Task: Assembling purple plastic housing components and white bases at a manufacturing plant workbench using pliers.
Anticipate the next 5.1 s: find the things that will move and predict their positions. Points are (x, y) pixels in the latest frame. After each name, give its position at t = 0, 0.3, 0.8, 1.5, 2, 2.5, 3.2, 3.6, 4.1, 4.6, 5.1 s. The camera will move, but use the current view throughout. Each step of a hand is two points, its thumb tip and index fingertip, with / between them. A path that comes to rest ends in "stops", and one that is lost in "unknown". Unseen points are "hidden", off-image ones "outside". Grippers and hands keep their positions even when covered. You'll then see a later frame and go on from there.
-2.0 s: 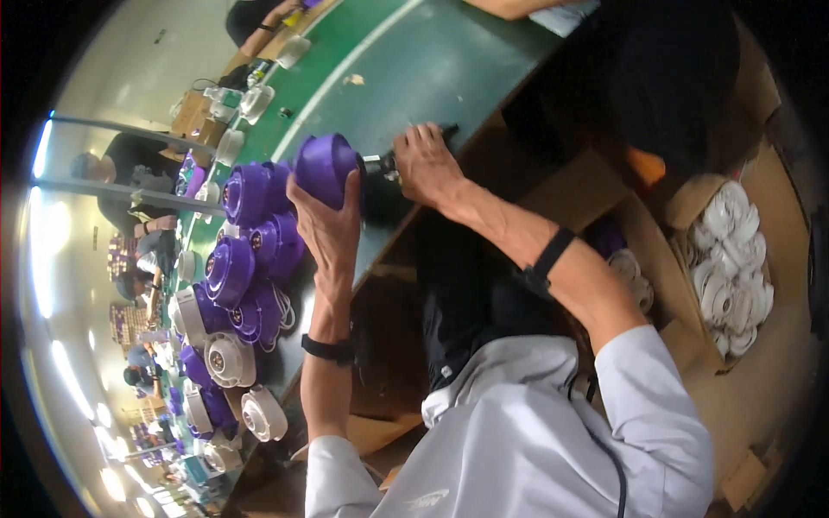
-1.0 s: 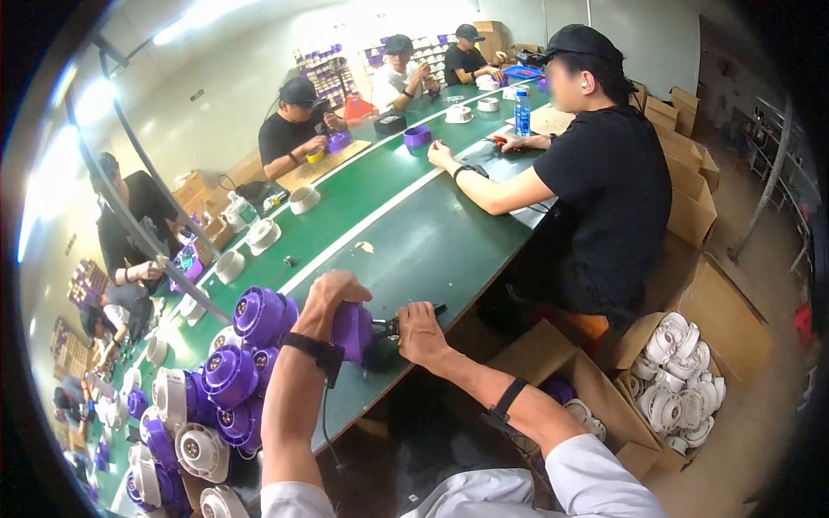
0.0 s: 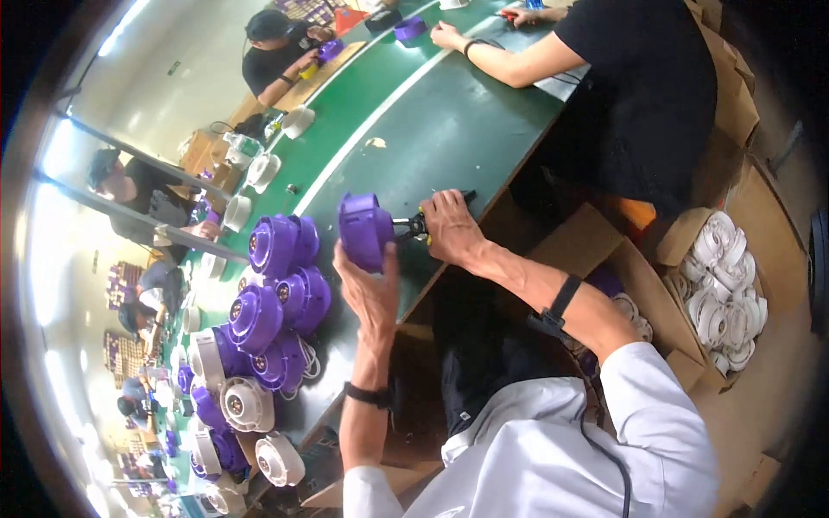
purple round plastic housing: (365, 232) (344, 237) (341, 245) (333, 228) (343, 231) (345, 221) (339, 247) (341, 243) (345, 234) (344, 246) (339, 238)
yellow and black pliers: (421, 224) (415, 225) (389, 189) (398, 210) (398, 217) (397, 214) (391, 227) (389, 222) stops
left hand: (387, 244)/(333, 234) (350, 193)/(324, 211) (315, 228)/(298, 242) (334, 229)/(306, 238) (362, 238)/(330, 245) (359, 214)/(328, 227) (327, 213)/(342, 207) (326, 209)/(310, 232) (343, 211)/(317, 234) (343, 202)/(310, 230) (331, 202)/(310, 230)
right hand: (434, 228)/(428, 211) (431, 225)/(429, 217) (401, 197)/(401, 186) (407, 224)/(405, 186) (410, 229)/(407, 194) (407, 218)/(407, 205) (403, 228)/(403, 216) (402, 230)/(400, 206) (401, 220)/(402, 199) (402, 220)/(404, 210) (404, 223)/(406, 200)

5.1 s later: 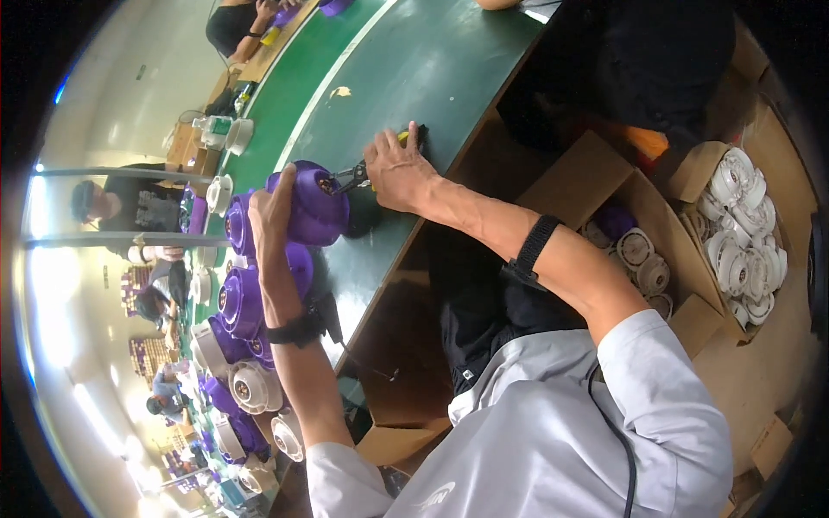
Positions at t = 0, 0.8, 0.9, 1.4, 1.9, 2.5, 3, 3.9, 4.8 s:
purple round plastic housing: (312, 203) (320, 213) (316, 216) (316, 208) (322, 206) (315, 194) (314, 205) (331, 209) (313, 194)
yellow and black pliers: (365, 171) (366, 181) (367, 181) (370, 176) (372, 177) (375, 174) (378, 181) (384, 178) (378, 171)
left hand: (294, 169)/(282, 200) (307, 165)/(295, 194) (308, 176)/(315, 176) (281, 181)/(256, 192) (308, 182)/(286, 193) (320, 180)/(277, 187) (292, 175)/(284, 183) (323, 164)/(299, 181) (331, 186)/(286, 191)

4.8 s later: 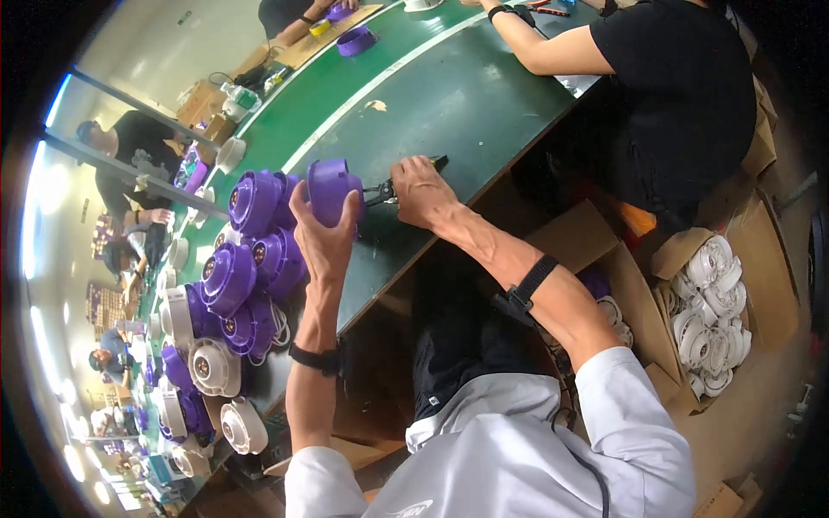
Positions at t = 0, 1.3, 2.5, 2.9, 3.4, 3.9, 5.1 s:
purple round plastic housing: (333, 193) (338, 197) (327, 191) (330, 202) (347, 207) (358, 211) (328, 201)
yellow and black pliers: (392, 190) (393, 185) (398, 189) (407, 164) (419, 126) (432, 123) (421, 155)
left hand: (354, 191)/(307, 182) (342, 154)/(308, 163) (323, 156)/(291, 165) (302, 184)/(301, 189) (309, 208)/(320, 203) (319, 207)/(338, 201) (293, 214)/(310, 193)
right hand: (407, 192)/(402, 179) (401, 184)/(402, 174) (407, 192)/(409, 180) (415, 177)/(421, 156) (416, 129)/(441, 132) (443, 114)/(464, 126) (465, 115)/(470, 126)

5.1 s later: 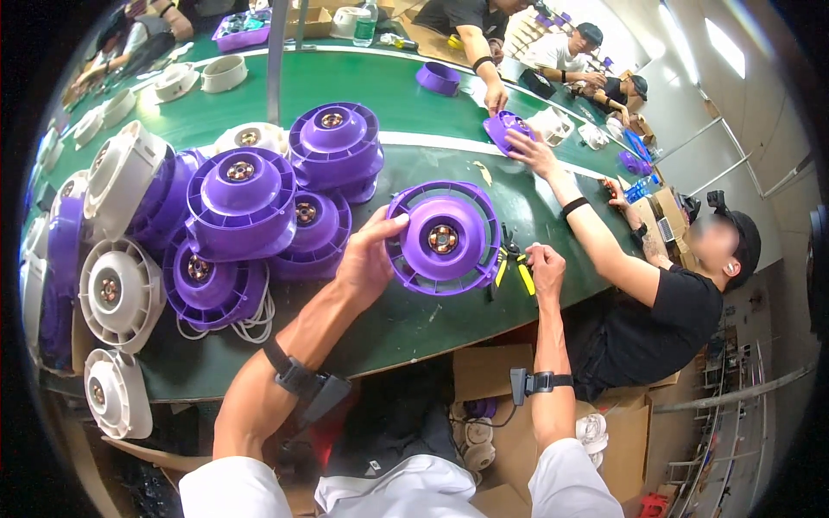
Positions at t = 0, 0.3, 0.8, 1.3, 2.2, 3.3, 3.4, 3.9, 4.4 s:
purple round plastic housing: (443, 238) (443, 240) (443, 243) (442, 242) (432, 244) (388, 228) (381, 224) (373, 219) (398, 250)
yellow and black pliers: (512, 260) (512, 260) (512, 260) (512, 260) (512, 260) (512, 260) (512, 260) (495, 230) (527, 273)
left hand: (402, 216)/(415, 204) (404, 220)/(415, 203) (404, 222)/(415, 203) (405, 221)/(414, 202) (405, 222)/(406, 215) (377, 208)/(377, 206) (367, 206)/(367, 205) (339, 212)/(350, 184) (374, 217)/(381, 220)
right hand: (536, 245)/(528, 252) (537, 245)/(529, 251) (537, 244)/(528, 251) (543, 249)/(541, 236) (540, 252)/(533, 241) (510, 270)/(522, 264) (507, 265)/(517, 260) (484, 243)/(492, 239) (525, 297)/(512, 287)

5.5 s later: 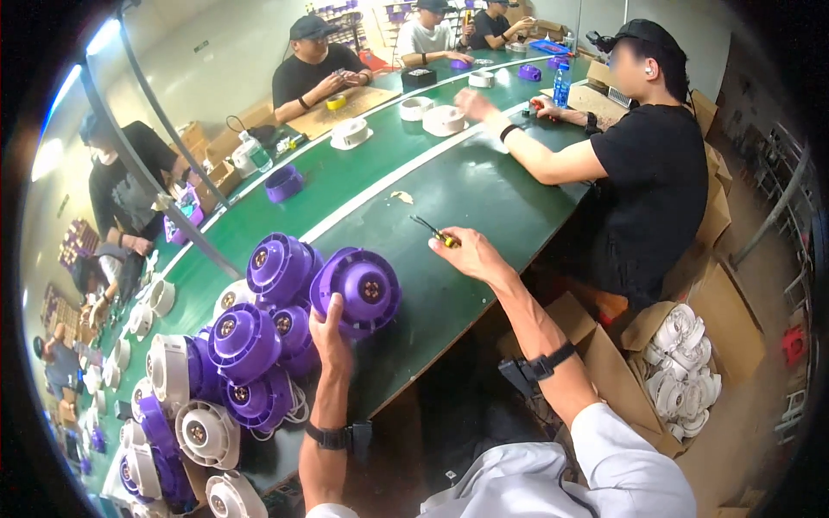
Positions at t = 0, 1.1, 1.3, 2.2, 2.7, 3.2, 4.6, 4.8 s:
purple round plastic housing: (358, 293) (362, 290) (360, 294) (366, 293) (359, 298) (376, 297) (376, 284) (384, 274)
yellow and black pliers: (446, 238) (414, 290) (413, 292) (400, 282) (400, 286) (397, 284) (406, 280) (410, 275)
left hand: (335, 295)/(335, 285) (382, 314)/(347, 301) (380, 324)/(345, 305) (388, 303)/(351, 299) (369, 246)/(356, 274) (379, 273)/(349, 265) (394, 266)/(341, 243) (387, 258)/(361, 243)
right hand: (433, 241)/(444, 240) (417, 305)/(426, 264) (421, 307)/(422, 276) (416, 286)/(414, 274) (411, 285)/(415, 274) (412, 284)/(416, 271) (419, 279)/(426, 269) (425, 276)/(431, 268)

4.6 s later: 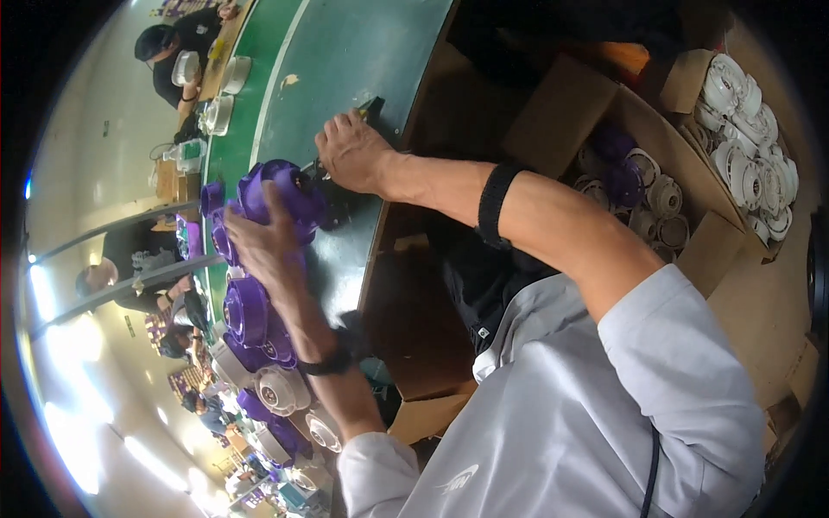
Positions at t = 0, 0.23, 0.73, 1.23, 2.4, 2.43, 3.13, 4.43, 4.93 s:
purple round plastic housing: (284, 201) (283, 187) (284, 207) (285, 222) (278, 210) (276, 211) (295, 275) hidden hidden
yellow and black pliers: (323, 164) (322, 158) (323, 164) (322, 174) (326, 156) (327, 149) (374, 93) (347, 104) (347, 104)
left hand: (278, 178)/(234, 197) (270, 176)/(244, 183) (271, 161)/(270, 173) (261, 186)/(246, 192) (248, 207)/(224, 218) (248, 211)/(226, 223) (278, 301)/(275, 298) (434, 118)/(443, 130) (394, 196)/(402, 201)
right hand: (334, 153)/(336, 138) (337, 146)/(340, 133) (335, 149)/(337, 136) (341, 167)/(335, 143) (348, 156)/(340, 132) (347, 149)/(338, 125) (373, 102)/(362, 61) (642, 204)/(647, 213) (619, 259)/(626, 269)

